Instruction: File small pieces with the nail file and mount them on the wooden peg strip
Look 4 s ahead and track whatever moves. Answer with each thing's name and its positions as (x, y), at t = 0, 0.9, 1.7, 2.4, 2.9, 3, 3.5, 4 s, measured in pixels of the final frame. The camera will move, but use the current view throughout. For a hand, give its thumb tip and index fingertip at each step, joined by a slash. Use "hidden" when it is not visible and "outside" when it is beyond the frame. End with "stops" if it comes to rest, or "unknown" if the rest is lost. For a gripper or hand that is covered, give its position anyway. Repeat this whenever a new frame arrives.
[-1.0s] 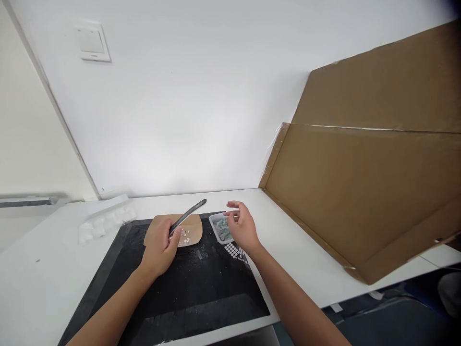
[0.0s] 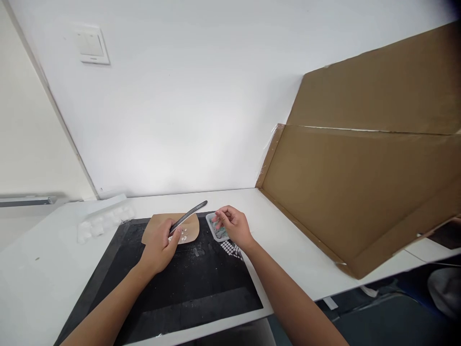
right hand: (217, 210)/(217, 216) (217, 210)/(215, 208) (222, 206)/(215, 211) (224, 210)/(219, 211) (229, 206)/(227, 213) (231, 204)/(225, 209) (246, 196)/(237, 203) (252, 202)/(257, 193)

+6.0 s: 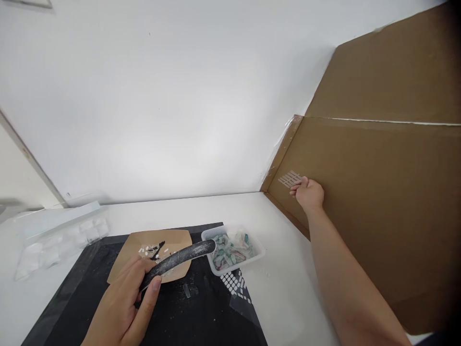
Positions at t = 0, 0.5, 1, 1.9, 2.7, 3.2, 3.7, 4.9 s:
dark curved nail file: (177, 258) (176, 256) (173, 253) (169, 246) (168, 244) (172, 244) (169, 238) (181, 245)
tiny pale nail piece: hidden hidden hidden hidden hidden hidden (222, 248) (218, 285)
left hand: (157, 280)/(160, 272) (157, 277)/(158, 272) (158, 273)/(157, 272) (155, 265)/(155, 267) (155, 263)/(156, 264) (156, 264)/(158, 265) (153, 261)/(156, 261) (167, 267)/(165, 267)
right hand: (302, 174)/(293, 185) (289, 175)/(290, 177) (263, 225)/(231, 205) (240, 269)/(217, 229) (234, 253)/(212, 223) (238, 214)/(224, 187) (220, 240)/(223, 250) (221, 292)/(219, 285)

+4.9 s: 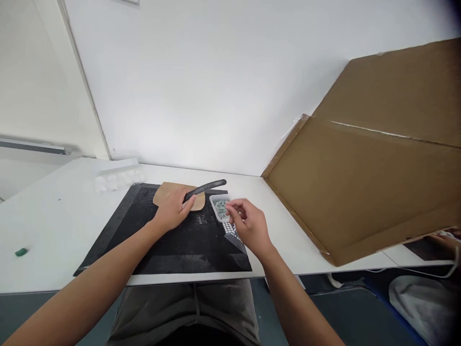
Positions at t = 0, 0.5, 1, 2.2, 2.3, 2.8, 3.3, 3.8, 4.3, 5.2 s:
tiny pale nail piece: (227, 206) (206, 186) (206, 191) (212, 189) (207, 192) stops
left hand: (195, 197)/(191, 200) (194, 198)/(195, 199) (197, 200)/(201, 204) (199, 201)/(204, 203) (198, 201)/(204, 201) (198, 201)/(203, 202) (197, 203)/(198, 208) stops
right hand: (228, 207)/(226, 208) (209, 188)/(207, 190) (208, 190)/(208, 193) (214, 188)/(214, 191) (209, 192)/(209, 195) stops

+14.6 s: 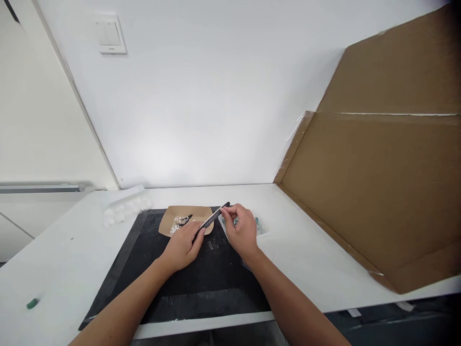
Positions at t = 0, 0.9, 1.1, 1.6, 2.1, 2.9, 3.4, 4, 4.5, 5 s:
dark curved nail file: (212, 217) (212, 217) (213, 218) (212, 218) (213, 218) (212, 215) (210, 214) (207, 214) (208, 217) (199, 209)
tiny pale nail piece: (222, 209) (210, 220) (219, 212) (219, 213) (215, 216) (213, 215) (213, 215) (207, 221) (222, 210) (221, 210)
left hand: (204, 231)/(209, 228) (203, 230)/(209, 226) (204, 231)/(210, 228) (204, 231)/(209, 228) (204, 232)/(210, 227) (204, 230)/(209, 225) (202, 225)/(208, 228) (201, 224)/(206, 228) (208, 229)/(205, 221) (199, 222)/(199, 221)
right hand: (223, 210)/(224, 213) (212, 219)/(214, 223) (220, 212)/(221, 216) (219, 214)/(219, 217) (217, 216)/(218, 219) (215, 215)/(217, 221) (214, 216)/(215, 222) (211, 219)/(212, 225) (223, 211)/(223, 213) (224, 211)/(222, 211)

